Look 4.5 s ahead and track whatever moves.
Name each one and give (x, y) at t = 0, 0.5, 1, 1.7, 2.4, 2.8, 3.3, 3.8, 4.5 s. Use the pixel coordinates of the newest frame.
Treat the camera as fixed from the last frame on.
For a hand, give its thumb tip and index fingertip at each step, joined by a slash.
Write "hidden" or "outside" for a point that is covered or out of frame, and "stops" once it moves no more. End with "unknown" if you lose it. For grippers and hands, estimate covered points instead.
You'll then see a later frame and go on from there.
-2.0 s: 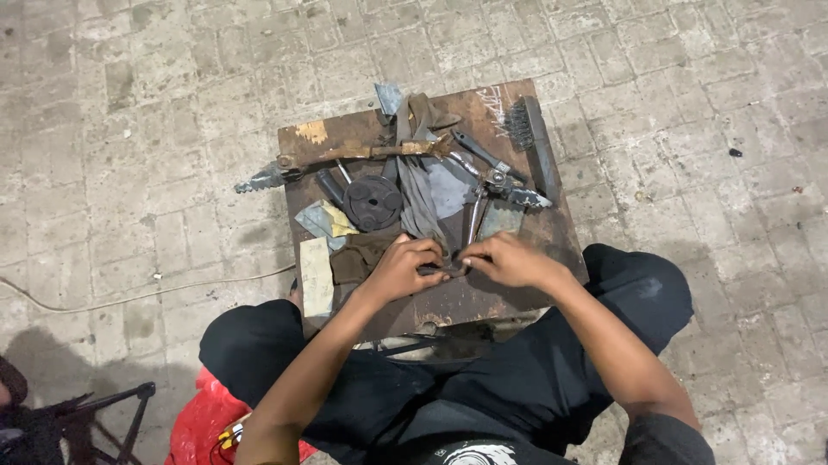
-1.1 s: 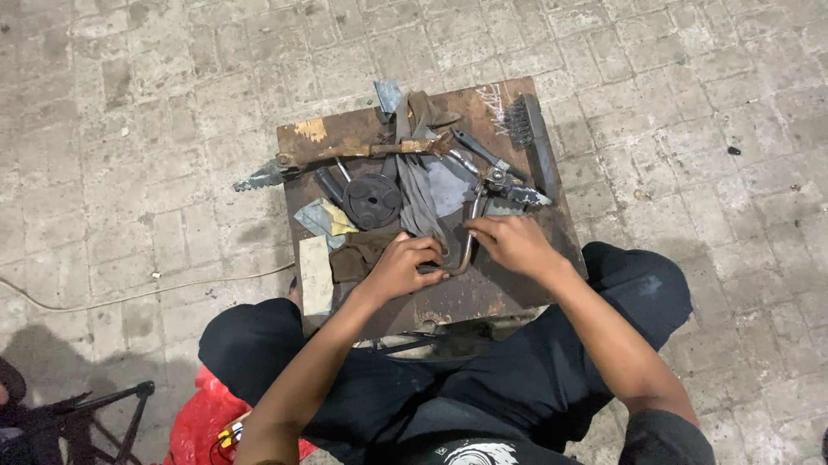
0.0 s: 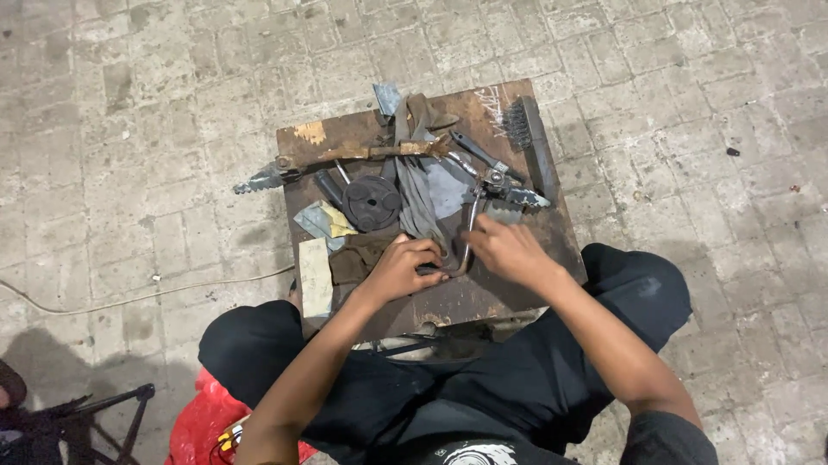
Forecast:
L-shaped metal socket wrench: (467, 251) (471, 237) (467, 249) (465, 250) (467, 250) (468, 250) (472, 234) (468, 251) (469, 252)
small brown piece of sandpaper: (464, 238) (461, 252) (469, 223) (467, 215) (464, 236) (466, 230) (459, 248) (461, 238) (467, 231)
right hand: (475, 242)/(472, 243) (474, 253)/(468, 256) (479, 231)/(476, 227) (475, 226)/(472, 225) (476, 243)/(473, 245) (479, 239)/(472, 234) (472, 250)/(467, 251) (474, 245)/(470, 246) (477, 246)/(474, 238)

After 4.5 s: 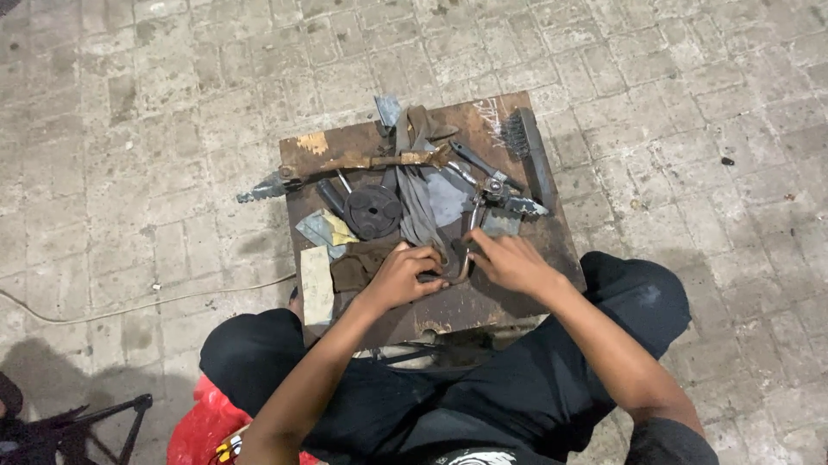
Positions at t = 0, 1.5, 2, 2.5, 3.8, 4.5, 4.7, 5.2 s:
L-shaped metal socket wrench: (467, 260) (472, 240) (467, 262) (472, 236) (466, 259) (465, 261) (468, 247) (467, 264)
small brown piece of sandpaper: (466, 239) (457, 259) (461, 246) (458, 254) (464, 235) (458, 250) stops
right hand: (475, 254)/(472, 245) (470, 263)/(467, 259) (473, 251)/(472, 249) (469, 256)/(468, 257) (472, 243)/(467, 242) (470, 257)/(464, 256) stops

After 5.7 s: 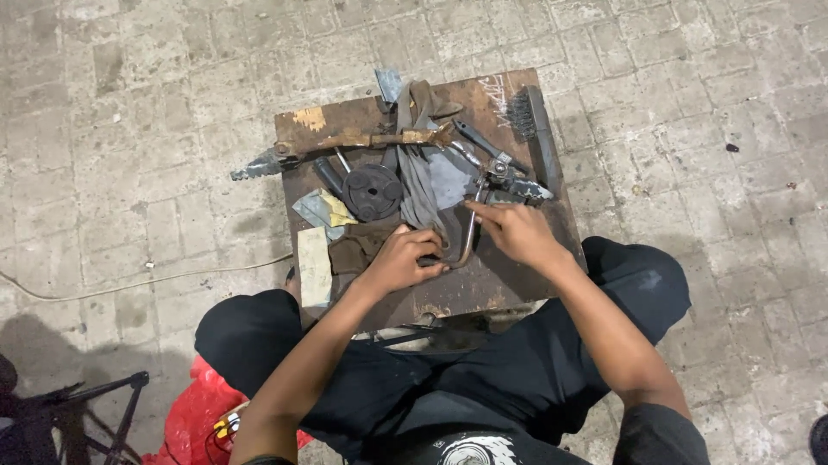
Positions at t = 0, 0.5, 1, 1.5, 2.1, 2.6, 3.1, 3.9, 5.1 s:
L-shaped metal socket wrench: (468, 243) (468, 242) (466, 243) (466, 244) (476, 207) (481, 203) (480, 200) (476, 205) (468, 236)
small brown piece of sandpaper: (468, 203) (470, 208) (480, 196) (477, 206) (468, 216) (471, 211) (461, 206) (455, 213) (464, 227)
left hand: (443, 266)/(438, 260) (443, 265)/(439, 259) (443, 265)/(438, 260) (446, 255)/(445, 247) (460, 276)/(466, 221) (461, 278)/(472, 229) (470, 284)/(457, 224) (449, 267)/(448, 216) (437, 257)/(440, 220)
right hand: (482, 221)/(470, 210) (485, 220)/(469, 211) (502, 198)/(481, 192) (492, 204)/(475, 200) (473, 217)/(460, 212) (482, 213)/(466, 208) (467, 219)/(452, 203) (470, 226)/(451, 211) (482, 234)/(465, 226)

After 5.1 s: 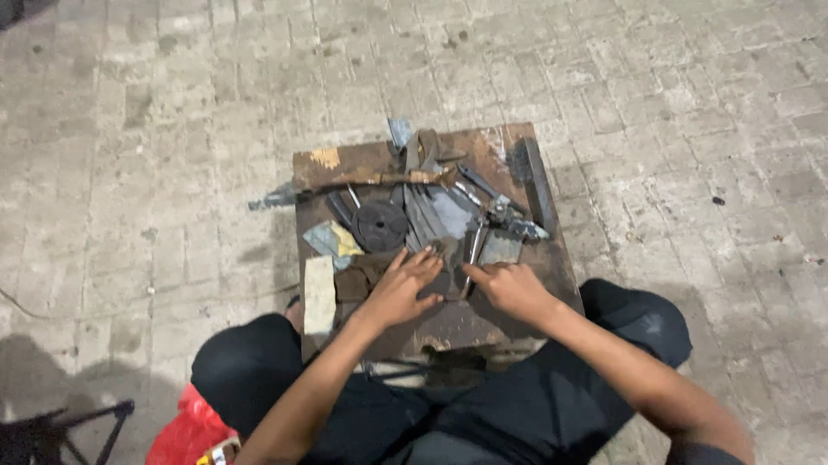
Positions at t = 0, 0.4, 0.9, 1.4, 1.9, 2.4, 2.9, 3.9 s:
right hand: (482, 277)/(465, 267) (482, 295)/(465, 281) (470, 295)/(465, 287) (473, 278)/(475, 276) (473, 279)/(472, 278) (474, 285)/(468, 288) (482, 262)/(474, 259) (475, 284)/(470, 282)

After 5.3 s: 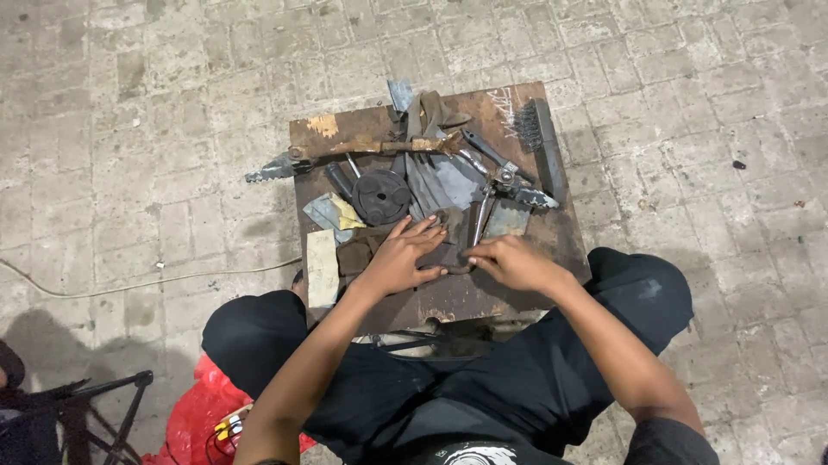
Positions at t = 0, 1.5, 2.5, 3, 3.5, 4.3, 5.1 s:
small brown piece of sandpaper: (466, 253) (468, 245) (464, 254) (470, 230) (465, 249) (468, 231) (467, 215)
right hand: (474, 261)/(467, 260) (479, 252)/(472, 251) (476, 260)/(473, 262) (480, 237)/(478, 238) (475, 253)/(472, 253) (478, 240)/(473, 242) (481, 226)/(470, 222)

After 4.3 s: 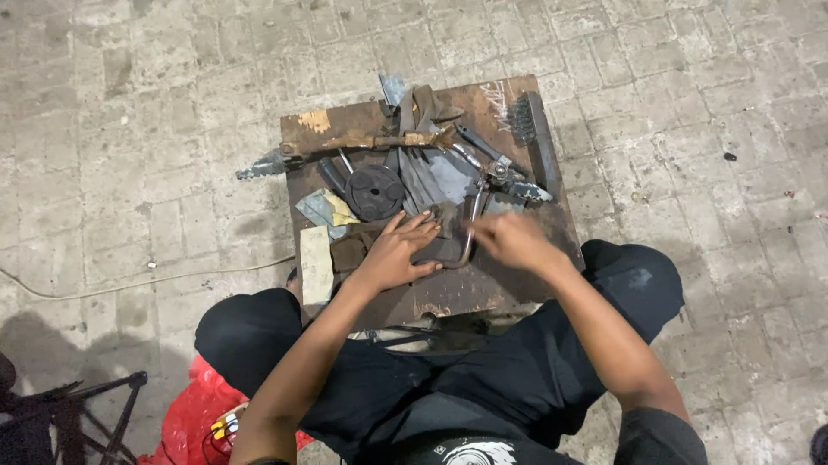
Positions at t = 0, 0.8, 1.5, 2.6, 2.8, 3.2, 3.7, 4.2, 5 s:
L-shaped metal socket wrench: (468, 243) (467, 242) (466, 242) (469, 241) (471, 226) (468, 242) (468, 244) (472, 225) (470, 241)
right hand: (475, 235)/(469, 237) (477, 221)/(467, 217) (472, 230)/(462, 229) (479, 225)/(474, 219) (470, 241)/(469, 235) (473, 228)/(476, 227) (471, 240)/(476, 236) (470, 245)/(471, 239) (472, 227)/(476, 228)

